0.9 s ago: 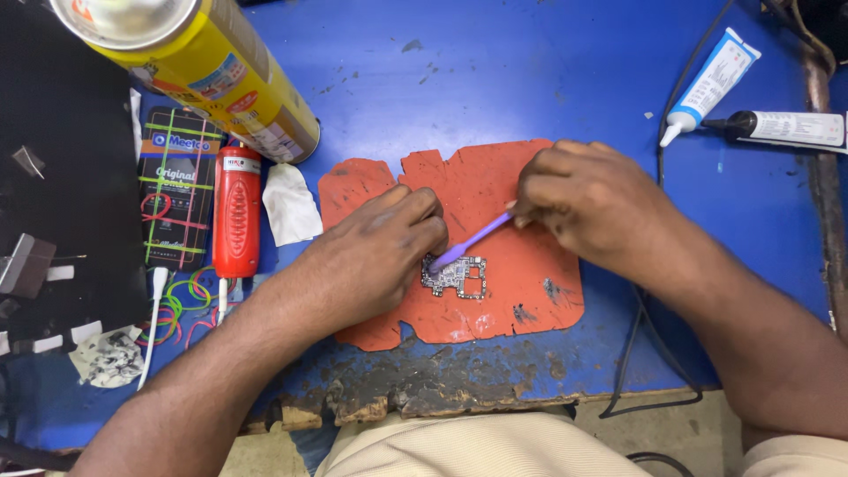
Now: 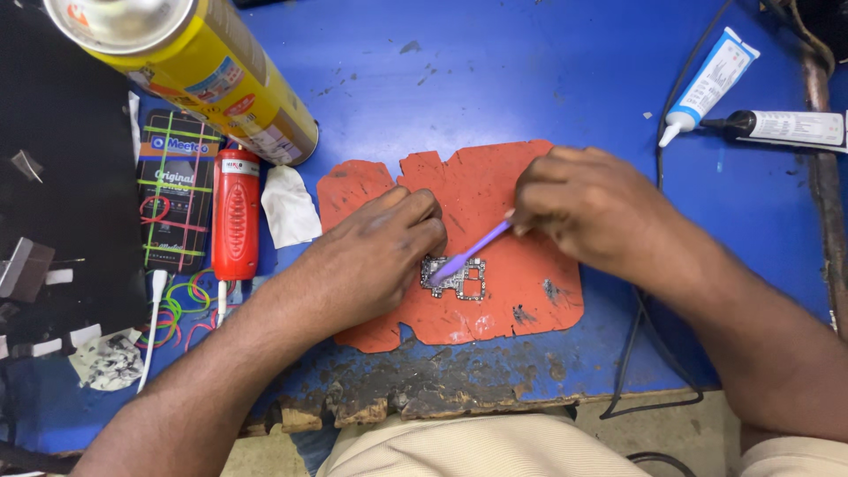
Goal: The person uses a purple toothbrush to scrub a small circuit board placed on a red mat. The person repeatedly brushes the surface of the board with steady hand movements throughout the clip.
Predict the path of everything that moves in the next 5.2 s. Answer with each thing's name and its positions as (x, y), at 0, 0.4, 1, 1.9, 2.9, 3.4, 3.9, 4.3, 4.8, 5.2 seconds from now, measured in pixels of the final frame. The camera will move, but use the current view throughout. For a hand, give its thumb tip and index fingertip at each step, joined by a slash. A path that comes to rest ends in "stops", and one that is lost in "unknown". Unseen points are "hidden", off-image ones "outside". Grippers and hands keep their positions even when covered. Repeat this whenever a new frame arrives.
purple toothbrush: (474, 249) (459, 258) (475, 252) (469, 253) (475, 240) (461, 258) (454, 267) (471, 257) (478, 246) (460, 262)
right hand: (518, 234)/(515, 234) (527, 231)/(518, 236) (523, 235)/(523, 236) (525, 231)/(517, 234) (541, 228)/(515, 223) (544, 229)/(516, 229) (545, 231)/(519, 232) (547, 230)/(528, 228) (549, 220)/(533, 221) (545, 224)/(526, 225)

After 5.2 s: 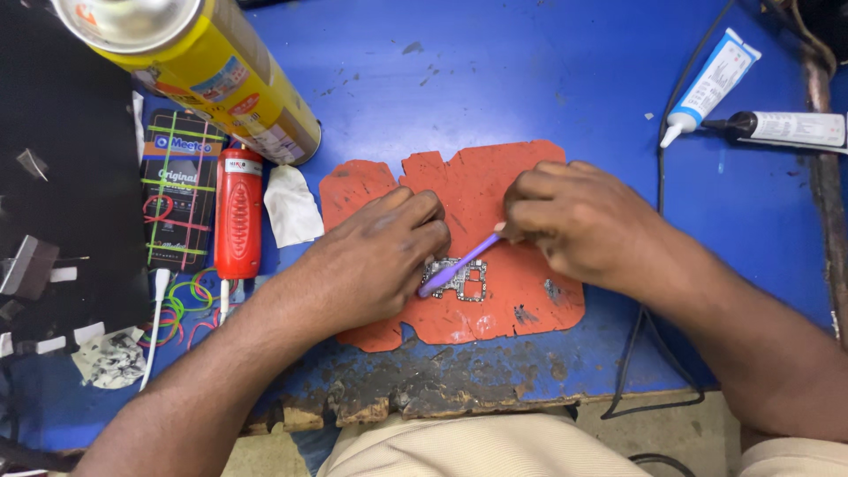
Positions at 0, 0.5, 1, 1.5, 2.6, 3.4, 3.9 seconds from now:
purple toothbrush: (461, 262) (493, 239) (472, 274) (484, 255) (451, 271) (476, 242) (463, 264)
right hand: (546, 225)/(527, 225) (550, 219)/(532, 222) (557, 238)/(534, 238) (542, 234)/(527, 231) (545, 242)/(513, 237) (548, 226)/(518, 223) (551, 235)/(517, 231)

